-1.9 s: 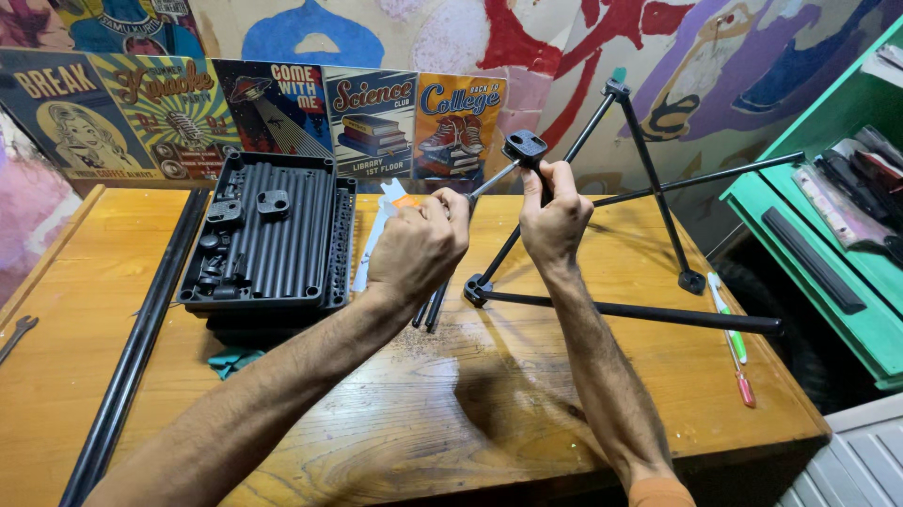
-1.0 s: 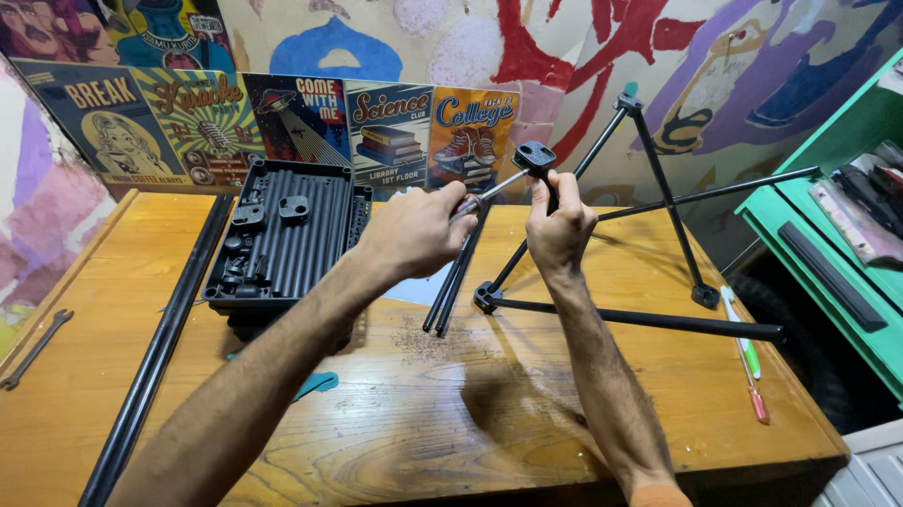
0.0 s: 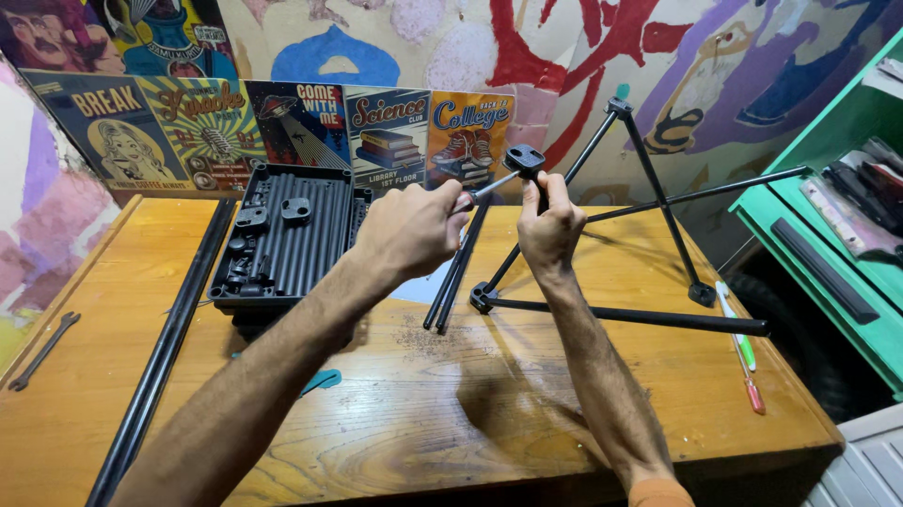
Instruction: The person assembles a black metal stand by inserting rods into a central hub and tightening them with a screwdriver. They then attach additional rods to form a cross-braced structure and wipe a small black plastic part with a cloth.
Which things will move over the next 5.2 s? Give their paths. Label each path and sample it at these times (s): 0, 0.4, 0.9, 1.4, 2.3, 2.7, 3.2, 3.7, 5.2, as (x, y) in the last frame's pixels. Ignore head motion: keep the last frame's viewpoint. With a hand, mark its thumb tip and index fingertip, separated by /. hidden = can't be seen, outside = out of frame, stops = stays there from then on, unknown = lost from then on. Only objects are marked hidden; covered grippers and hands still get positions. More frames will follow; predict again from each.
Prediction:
screwdriver with stars-and-stripes handle: (467, 199) (467, 202) (458, 204) (465, 207) (466, 210) (458, 209) (462, 211) (465, 204) (416, 254)
black folding stand frame with plastic hubs: (618, 239) (622, 241) (620, 242) (621, 245) (620, 243) (618, 242) (619, 246) (621, 244) (600, 259)
left hand: (458, 216)/(446, 210) (457, 207)/(450, 195) (461, 205)/(453, 221) (457, 206)/(447, 190) (463, 212)/(453, 197) (459, 207)/(442, 229) (469, 220)/(452, 214) (464, 220)/(443, 215) (423, 266)/(410, 258)
right hand: (529, 179)/(536, 182) (533, 176)/(539, 180) (529, 178)/(536, 181) (530, 182)/(537, 185) (530, 180)/(537, 187) (526, 181)/(532, 187) (530, 180)/(537, 188) (531, 178)/(538, 183) (495, 203)/(511, 194)

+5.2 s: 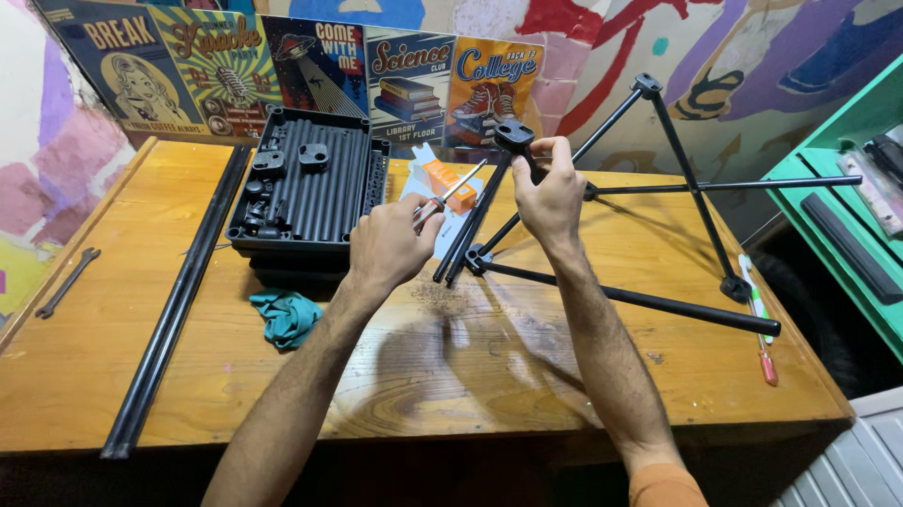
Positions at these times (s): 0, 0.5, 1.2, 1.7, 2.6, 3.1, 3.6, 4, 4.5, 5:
screwdriver with stars-and-stripes handle: (433, 206) (429, 227) (425, 240) (419, 252) (338, 318) (343, 323) (355, 328) (315, 357) (326, 345) (326, 345)
black folding stand frame with plastic hubs: (621, 220) (620, 234) (620, 237) (620, 238) (588, 248) (588, 248) (588, 248) (588, 248) (588, 248) (615, 246)
left hand: (440, 218)/(427, 210) (437, 237)/(427, 229) (434, 250)/(424, 242) (429, 263)/(419, 255) (332, 334)/(325, 321) (341, 334)/(335, 311) (360, 335)/(358, 307) (379, 327)/(371, 307) (496, 325)/(506, 289) (543, 304)/(541, 289)
right hand: (517, 156)/(534, 148) (513, 177)/(530, 156) (506, 191)/(524, 168) (499, 201)/(522, 174) (377, 303)/(380, 288) (361, 325)/(363, 305) (438, 324)/(438, 303) (483, 321)/(486, 293) (521, 339)/(512, 325) (584, 347)/(588, 328)

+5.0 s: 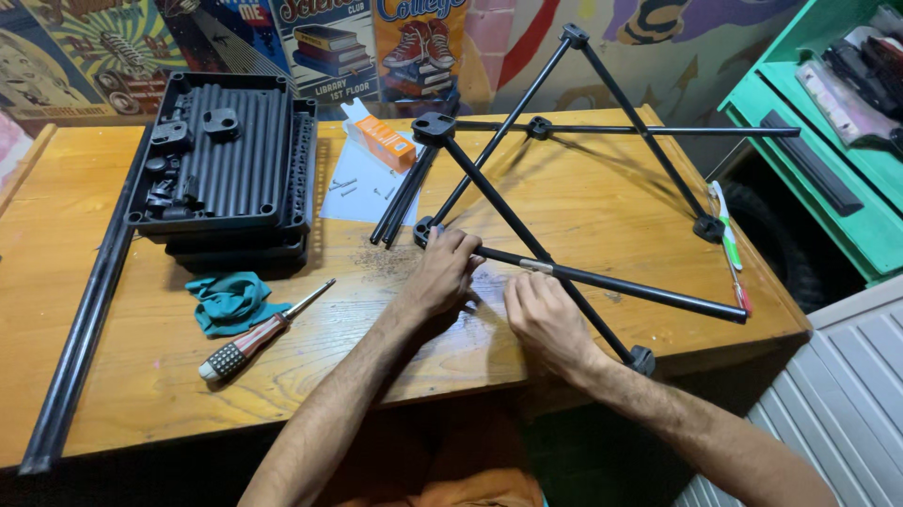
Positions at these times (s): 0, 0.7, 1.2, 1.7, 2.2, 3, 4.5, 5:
black folding stand frame with plastic hubs: (550, 192) (564, 155) (572, 123) (568, 96) (569, 97) (576, 101) (580, 109) (581, 113)
left hand: (481, 260)/(478, 245) (495, 218)/(490, 206) (492, 181)/(483, 157) (518, 220)/(514, 206) (542, 255)/(532, 232) (552, 245)/(539, 227) (536, 240)/(535, 210) (515, 234)/(523, 205)
right hand: (521, 298)/(522, 278) (563, 246)/(563, 256) (536, 196)/(539, 202) (529, 165)/(523, 177) (528, 164)/(516, 172) (663, 191)/(697, 174) (635, 210)/(642, 216) (606, 218)/(615, 228)

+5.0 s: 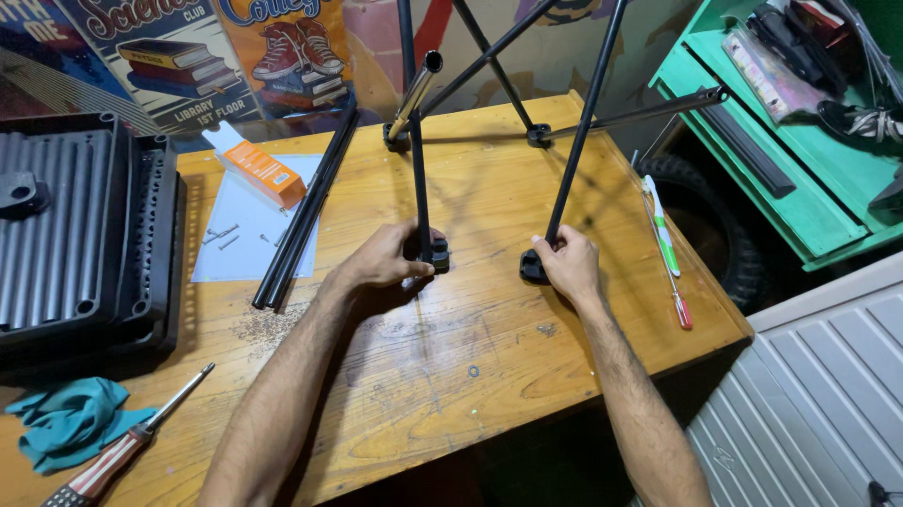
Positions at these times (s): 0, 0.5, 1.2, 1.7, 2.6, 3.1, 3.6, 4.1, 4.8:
left hand: (431, 274)/(438, 236) (413, 261)/(429, 227) (386, 250)/(395, 218) (404, 246)/(389, 228) (402, 245)/(386, 209) (399, 245)/(380, 205) (395, 250)/(379, 210) (388, 249)/(372, 219) (298, 254)/(277, 240)
right hand: (536, 238)/(548, 247) (514, 252)/(526, 260) (532, 258)/(544, 260) (524, 258)/(534, 262) (525, 243)/(558, 242) (470, 229)/(498, 217) (420, 227)/(443, 210) (359, 217)/(374, 201) (328, 216)/(342, 213)

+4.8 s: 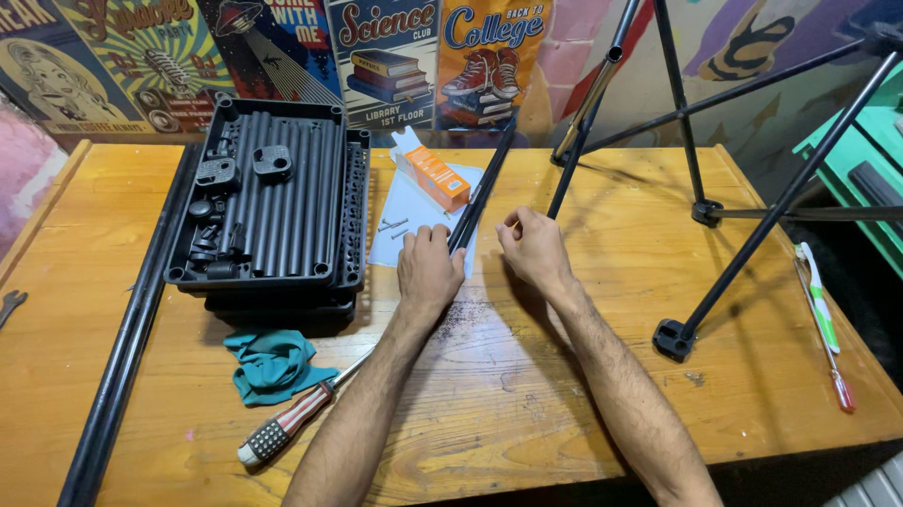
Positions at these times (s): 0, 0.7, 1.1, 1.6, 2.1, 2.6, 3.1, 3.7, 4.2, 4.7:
pair of black rods pivoted in an X: (483, 190) (482, 194) (478, 190) (453, 142) (451, 111) (537, 141) (656, 178) (667, 200) (666, 212) (673, 212)
left hand: (463, 255)/(447, 238) (460, 245)/(444, 240) (454, 240)/(448, 241) (454, 228)/(454, 215) (461, 233)/(455, 207) (492, 250)/(493, 220) (583, 253)/(588, 229) (599, 258)/(606, 235) (601, 261)/(605, 241) (596, 252)/(602, 232)
right hand: (499, 226)/(511, 225) (495, 232)/(502, 226) (498, 228)/(504, 225) (471, 263)/(472, 222) (508, 257)/(503, 209) (581, 250)/(571, 232) (662, 276)/(656, 262) (662, 290)/(666, 277) stops

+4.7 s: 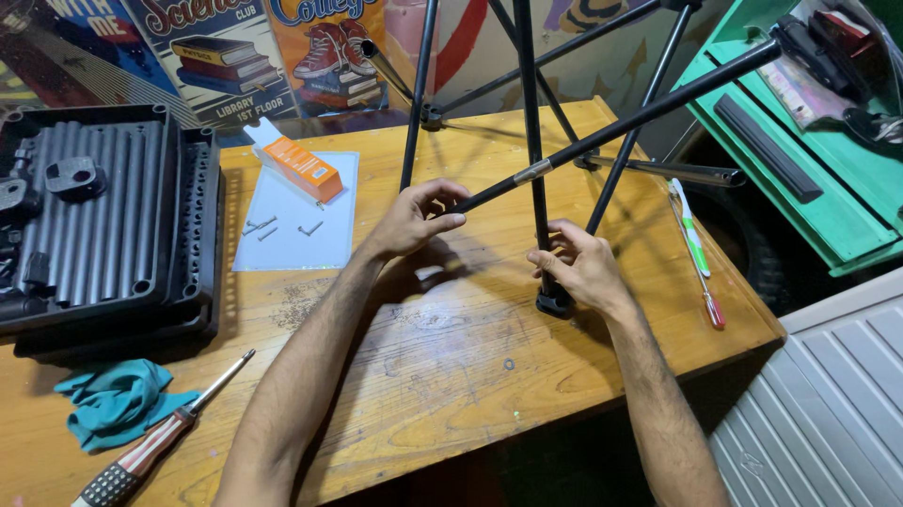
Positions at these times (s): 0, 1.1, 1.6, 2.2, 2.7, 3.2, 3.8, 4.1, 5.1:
black folding stand frame with plastic hubs: (515, 110) (515, 110) (515, 110) (515, 110) (515, 110) (534, 122) (535, 124) (526, 120) (509, 112)
pair of black rods pivoted in an X: (536, 169) (519, 175) (510, 168) (509, 172) (507, 181) (505, 186) (500, 196) (498, 191) (499, 173)
left hand: (463, 222)/(466, 202) (449, 223)/(449, 208) (449, 219)/(447, 207) (447, 223)/(446, 209) (446, 227)/(444, 215) (446, 228)/(439, 219) (447, 230)/(438, 222) (443, 227)/(434, 219) (452, 218)/(440, 212)
right hand: (529, 255)/(537, 236) (539, 248)/(554, 239) (533, 254)/(546, 244) (526, 256)/(539, 242) (526, 259)/(541, 251) (527, 258)/(544, 250) (524, 262)/(535, 257) (520, 251)/(534, 250) (506, 239)/(528, 232)

